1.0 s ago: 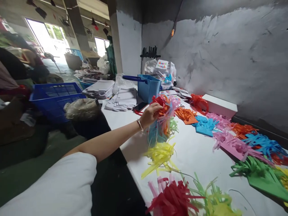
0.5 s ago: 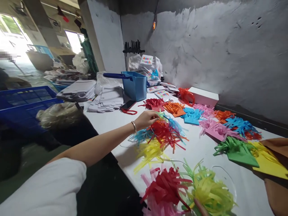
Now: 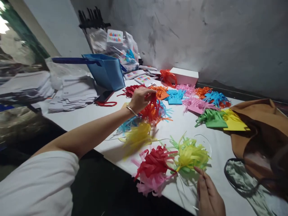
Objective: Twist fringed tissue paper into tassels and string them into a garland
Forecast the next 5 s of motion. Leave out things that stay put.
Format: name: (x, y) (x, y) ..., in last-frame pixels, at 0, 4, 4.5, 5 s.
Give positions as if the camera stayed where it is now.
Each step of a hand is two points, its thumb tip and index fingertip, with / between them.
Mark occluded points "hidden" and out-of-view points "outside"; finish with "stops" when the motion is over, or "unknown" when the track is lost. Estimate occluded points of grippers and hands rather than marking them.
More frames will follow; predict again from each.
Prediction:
orange tissue tassel: (153, 108) (160, 106) (193, 194) (175, 197)
blue tissue tassel: hidden (142, 115) (151, 200) (151, 208)
red tissue tassel: (149, 112) hidden (158, 117) (158, 117)
left hand: (153, 98)/(156, 96) (167, 94)/(162, 97) (193, 178)/(192, 166) (182, 172)/(179, 166)

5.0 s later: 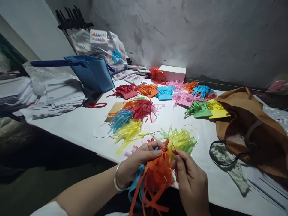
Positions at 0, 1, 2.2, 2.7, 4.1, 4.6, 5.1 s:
orange tissue tassel: (158, 174) (162, 158) (162, 152) (164, 152) (163, 172) (168, 174) (163, 178)
blue tissue tassel: (137, 185) (145, 145) (146, 144) (146, 145) (143, 171) (155, 176) (152, 179)
needle with white string: (174, 148) (169, 162) hidden (176, 156) hidden hidden hidden
left hand: (164, 153)/(164, 150) (162, 161)/(165, 158) (165, 167)/(169, 164) (167, 171)/(170, 169) (156, 157)/(164, 133) (170, 183)/(171, 172) (168, 163)/(169, 156)
right hand: (178, 160)/(173, 151) (177, 171)/(172, 163) (175, 163)/(173, 156) (177, 159)/(176, 159) (173, 165)/(176, 151) (171, 157)/(170, 156) (182, 159)/(177, 149)

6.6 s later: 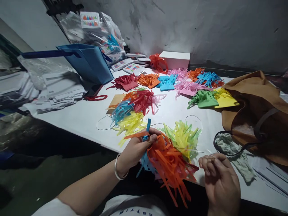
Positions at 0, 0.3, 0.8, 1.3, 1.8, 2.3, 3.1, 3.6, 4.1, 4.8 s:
orange tissue tassel: (167, 161) (167, 161) (168, 160) (171, 171) (167, 172) (84, 114) (135, 168) (136, 167) (136, 166) (143, 142)
blue tissue tassel: (146, 157) (148, 155) (150, 155) (155, 158) (170, 150) (202, 137) (155, 163) (155, 164) (156, 163) (162, 146)
garland of red, pink, yellow and green tassels: (181, 147) (182, 148) (184, 143) (167, 151) stops
needle with white string: (201, 160) hidden hidden hidden hidden hidden (168, 148) (166, 152) (165, 157) hidden
left hand: (158, 135)/(159, 136) (160, 135)/(161, 136) (161, 136)/(161, 137) (169, 158)/(168, 155) (156, 159)/(167, 148) (65, 90)/(53, 94) (159, 149)/(159, 147) (159, 148)/(158, 148) (161, 150)/(158, 149) (167, 163)/(167, 165)
right hand: (214, 158)/(212, 162) (206, 153)/(203, 151) (187, 156)/(182, 155) (194, 149)/(194, 141) (204, 141)/(207, 141) (222, 142)/(218, 138) (173, 159)/(167, 155) (171, 166)/(164, 157) (171, 166)/(164, 159) (175, 151)/(174, 154)

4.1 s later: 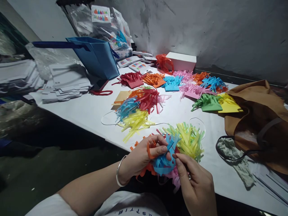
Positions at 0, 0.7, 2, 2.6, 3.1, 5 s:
orange tissue tassel: (146, 162) (150, 140) (161, 154) (161, 153) (176, 158) (176, 89)
blue tissue tassel: (164, 161) (169, 146) (167, 169) (165, 167) (165, 169) (177, 94)
garland of red, pink, yellow and green tassels: (180, 147) (180, 147) (180, 147) (180, 147) (180, 147) (193, 97)
needle with white string: (173, 155) hidden (188, 147) (179, 154) hidden hidden
left hand: (170, 148)/(166, 148) (174, 162)/(173, 163) (169, 144)/(169, 144) (169, 150)/(172, 149) (167, 155)/(176, 156) (185, 104)/(194, 99)
right hand: (179, 165)/(172, 158) (182, 150)/(180, 154) (184, 151)/(176, 149) (178, 157)/(171, 167) (177, 157)/(170, 164) unknown

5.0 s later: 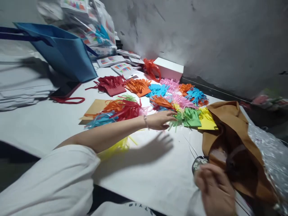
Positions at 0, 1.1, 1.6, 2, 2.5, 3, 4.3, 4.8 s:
garland of red, pink, yellow and green tassels: (176, 117) (169, 119) stops
yellow tissue tassel: (116, 148) (127, 145) (90, 130) (119, 102) (114, 94) (123, 99) (107, 156) (126, 175)
light green tissue tassel: (128, 99) (128, 99) (128, 99) (128, 99) (128, 99) (133, 96) (144, 147) (142, 169)
needle with white string: hidden (140, 142) (146, 145) (142, 144) (140, 145) (141, 143) (159, 142) (153, 144)
left hand: (167, 124)/(176, 120) (131, 149)/(136, 138) (109, 106)/(111, 109) (139, 87)/(137, 84) (131, 80)/(129, 81) (141, 87)/(139, 85) (129, 137)/(131, 130) (149, 148)/(150, 152)

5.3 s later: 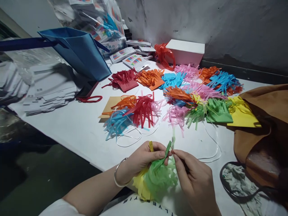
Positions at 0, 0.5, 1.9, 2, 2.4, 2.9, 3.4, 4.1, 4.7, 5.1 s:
yellow tissue tassel: (143, 182) (142, 181) (150, 170) (148, 171) (150, 171) (150, 171) (151, 168) (152, 166) (151, 161) (151, 161)
light green tissue tassel: (161, 176) (161, 175) (159, 170) stops
needle with white string: (171, 151) (170, 151) (174, 142) (170, 143) (167, 144) (167, 144) (167, 146) (173, 143) (196, 136) (182, 140)
left hand: (168, 153)/(168, 157) (168, 155)/(167, 159) (162, 147)/(164, 147) (161, 146)/(163, 145) (161, 146)/(164, 143) (160, 146)/(161, 143) (157, 147)/(159, 147) (160, 156)/(167, 158) (160, 111)/(163, 109) (150, 98)/(149, 94)
right hand: (177, 158)/(170, 154) (175, 159)/(168, 154) (175, 147)/(169, 144) (174, 149)/(167, 145) (171, 153)/(165, 148) (171, 153)/(164, 149) (169, 154)/(162, 149) (167, 147)/(165, 147) (197, 139)/(190, 136) (179, 144)/(176, 141)

